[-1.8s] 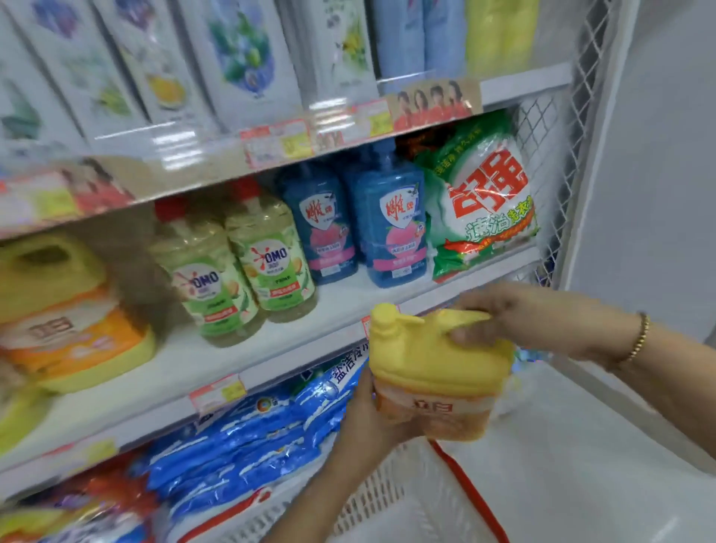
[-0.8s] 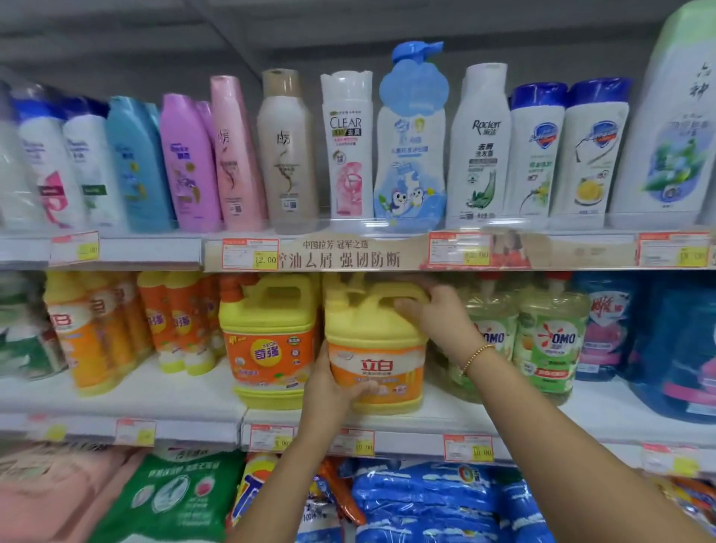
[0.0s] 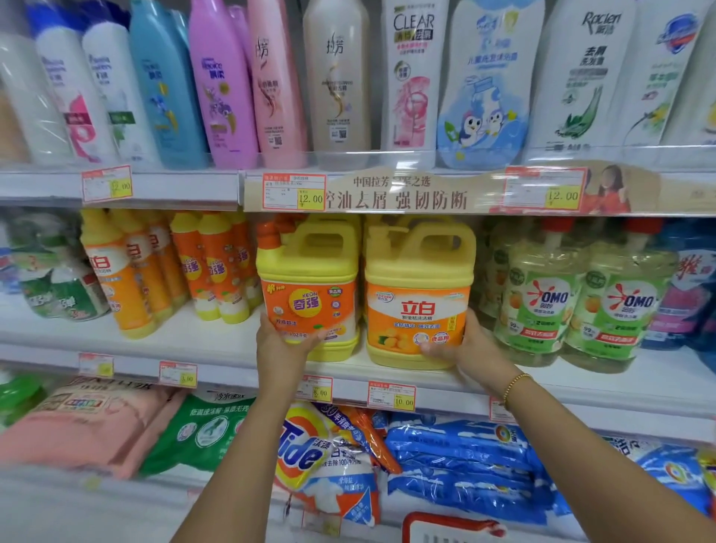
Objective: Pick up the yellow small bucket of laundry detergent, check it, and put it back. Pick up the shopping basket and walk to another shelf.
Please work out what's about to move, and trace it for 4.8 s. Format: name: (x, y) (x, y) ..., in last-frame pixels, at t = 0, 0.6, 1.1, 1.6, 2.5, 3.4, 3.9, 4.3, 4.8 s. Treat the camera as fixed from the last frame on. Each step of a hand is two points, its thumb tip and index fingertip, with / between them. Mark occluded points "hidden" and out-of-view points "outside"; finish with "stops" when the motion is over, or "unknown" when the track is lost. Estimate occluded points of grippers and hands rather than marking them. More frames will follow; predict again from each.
yellow detergent jug with yellow cap: (418, 296) (412, 291) (407, 323) stops
white shopping basket with red rim: (470, 530) (470, 530) (470, 530) outside outside outside hidden hidden hidden
left hand: (327, 329)/(279, 306) (314, 331)/(286, 315) (413, 332)/(406, 351) outside outside outside unknown
right hand: (420, 348)/(442, 306) (412, 345)/(437, 307) (510, 380)/(508, 383) outside outside outside (494, 329)/(459, 339) outside outside

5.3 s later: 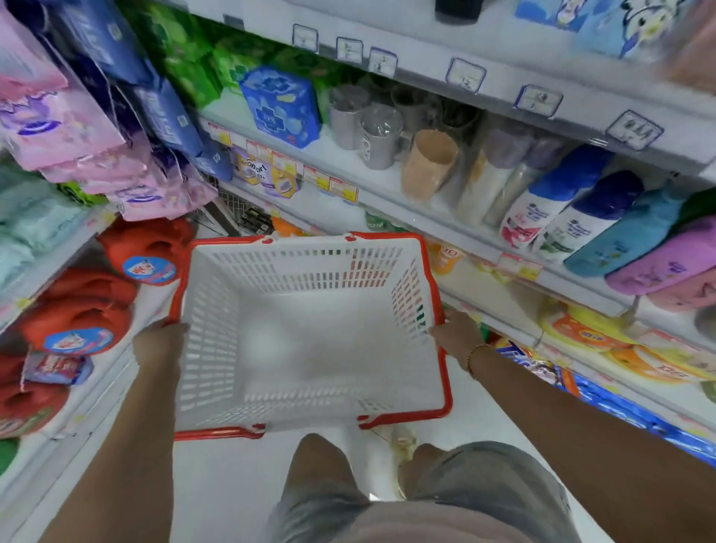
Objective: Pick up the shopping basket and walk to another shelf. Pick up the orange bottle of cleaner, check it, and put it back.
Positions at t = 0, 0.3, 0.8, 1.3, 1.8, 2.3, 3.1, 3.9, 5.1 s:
white shopping basket with red rim: (311, 334) (304, 309) (315, 321) (329, 347) (330, 343) (365, 323) stops
slim orange and yellow cleaner bottle: hidden hidden hidden hidden hidden (479, 268) (531, 273) (411, 291) (364, 272)
left hand: (187, 328)/(181, 328) (195, 274)/(192, 281) (253, 271)/(246, 266) (287, 303)/(283, 310) (289, 308)/(281, 304) (403, 288)/(395, 289) (453, 299)/(457, 296) (412, 312)/(409, 295) (368, 272)/(375, 257)
right hand: (430, 332)/(430, 323) (412, 324)/(410, 320) (385, 352)/(391, 354) (387, 373)/(388, 369) (382, 379)/(386, 373) (443, 296)/(445, 308) (499, 273)/(529, 273) (411, 303)/(419, 290) (371, 294)/(389, 280)

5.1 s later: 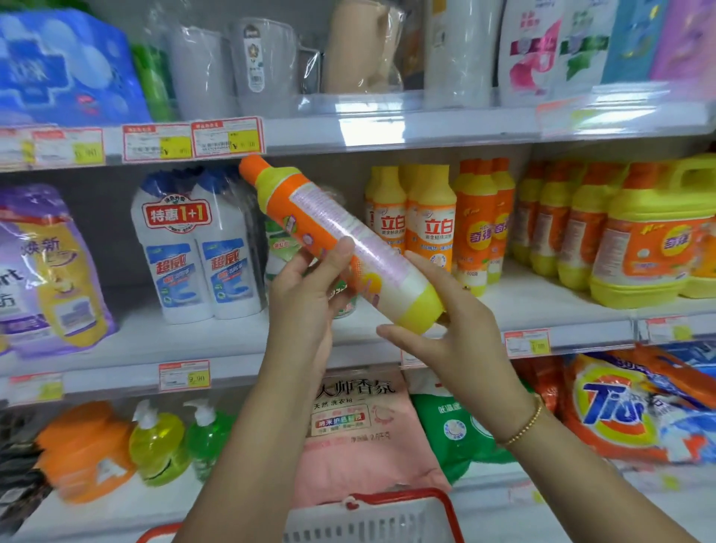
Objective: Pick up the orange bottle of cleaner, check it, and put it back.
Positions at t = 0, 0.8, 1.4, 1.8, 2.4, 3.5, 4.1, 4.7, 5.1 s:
slim orange and yellow cleaner bottle: (345, 246) (444, 281) (633, 400) outside outside outside stops
slim orange and yellow cleaner bottle: (500, 218) (500, 218) (500, 218) (500, 218) (500, 218) (547, 225) (580, 297) (545, 267) (534, 277)
left hand: (352, 245)/(345, 230) (394, 230)/(405, 246) (652, 446)/(597, 353) (633, 522)/(644, 519) (590, 406)/(601, 397) (529, 280)/(511, 308) (625, 332)/(609, 276) (510, 248)/(500, 231) (573, 287)/(523, 259)
right hand: (379, 324)/(401, 257) (570, 273)/(467, 322) (622, 398)/(619, 332) (661, 536)/(676, 502) outside/(641, 532) (530, 268)/(540, 238) (552, 352)/(551, 302) (572, 363)/(597, 303) (588, 349)/(571, 317)

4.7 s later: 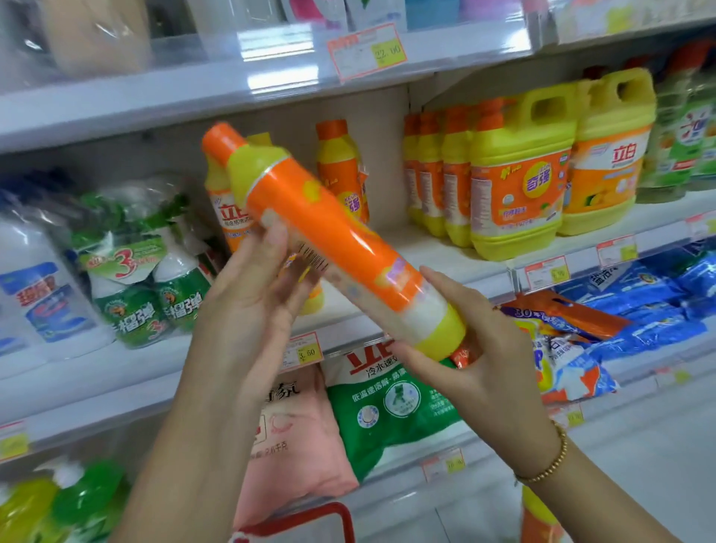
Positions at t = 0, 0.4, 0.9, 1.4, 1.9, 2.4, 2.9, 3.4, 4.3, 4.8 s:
slim orange and yellow cleaner bottle: (336, 243) (325, 257) (366, 321) (406, 352) (514, 522) (502, 532) (504, 526) stops
slim orange and yellow cleaner bottle: (342, 179) (342, 179) (342, 179) (342, 179) (342, 179) (342, 179) (342, 179) (346, 197) (380, 174) (425, 213)
left hand: (280, 227)/(294, 205) (370, 262)/(334, 234) (304, 238)/(315, 239) (350, 260)/(351, 255) (545, 531)/(526, 478) outside/(511, 492) (413, 281)/(410, 271) (372, 207)/(340, 202) (411, 165)/(380, 167) (438, 230)/(398, 181)
right hand: (394, 349)/(416, 272) (397, 333)/(398, 293) (439, 356)/(378, 400) (489, 393)/(464, 444) (512, 437)/(507, 433) (501, 483)/(513, 476) (433, 253)/(439, 259) (442, 267)/(435, 279) (441, 286)/(480, 222) (496, 315)/(437, 317)

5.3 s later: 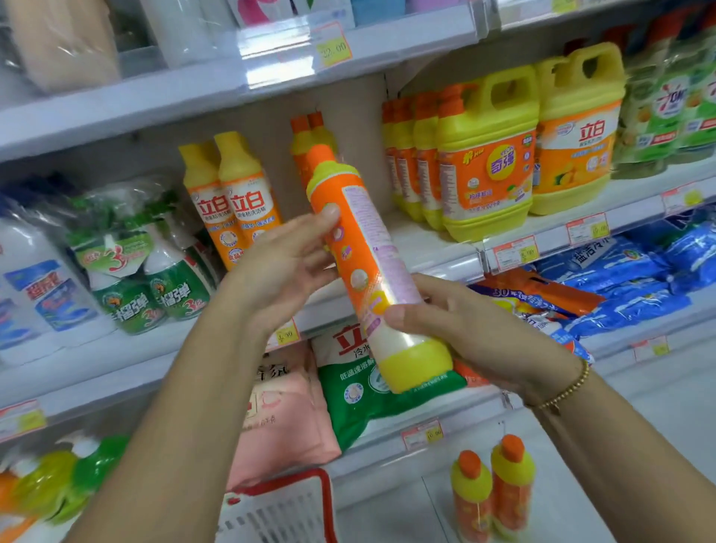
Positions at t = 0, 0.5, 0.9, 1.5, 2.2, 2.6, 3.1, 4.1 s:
slim orange and yellow cleaner bottle: (371, 269) (371, 317) (423, 469) (435, 514) (423, 499) stops
slim orange and yellow cleaner bottle: (303, 151) (303, 151) (303, 151) (303, 151) (303, 151) (316, 180) (327, 183) (311, 156)
left hand: (338, 211)/(351, 216) (331, 230)/(343, 239) (445, 460)/(424, 404) (447, 495)/(431, 475) (362, 263)/(360, 266) (347, 208)/(314, 204) (359, 217)/(331, 191) (326, 180)/(333, 170)
right hand: (379, 315)/(369, 300) (397, 341)/(378, 362) (465, 415)/(452, 402) (468, 467)/(458, 452) (413, 235)/(410, 234) (395, 241)/(406, 262) (386, 248)/(389, 233) (373, 263)/(395, 207)

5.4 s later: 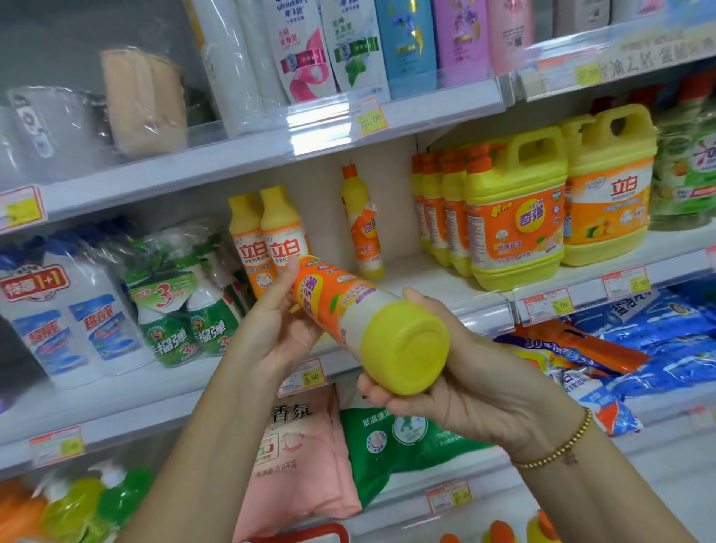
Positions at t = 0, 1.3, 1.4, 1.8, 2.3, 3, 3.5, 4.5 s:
slim orange and yellow cleaner bottle: (360, 317) outside outside outside hidden hidden hidden hidden
orange and yellow cleaner bottle with torn label: (362, 224) (362, 224) (362, 224) (362, 224) (362, 224) (386, 226) (423, 215) (229, 419)
left hand: (303, 257)/(321, 269) outside outside (420, 540)/outside (387, 268)/(371, 263) (400, 254)/(383, 237) (416, 277)/(381, 234) (231, 492)/(252, 435)
right hand: (426, 311)/(353, 375) outside/(455, 541) outside/(453, 541) (444, 526)/(449, 526) (426, 288)/(433, 289) (424, 272)/(431, 279) (419, 245)/(418, 259) (239, 383)/(232, 335)

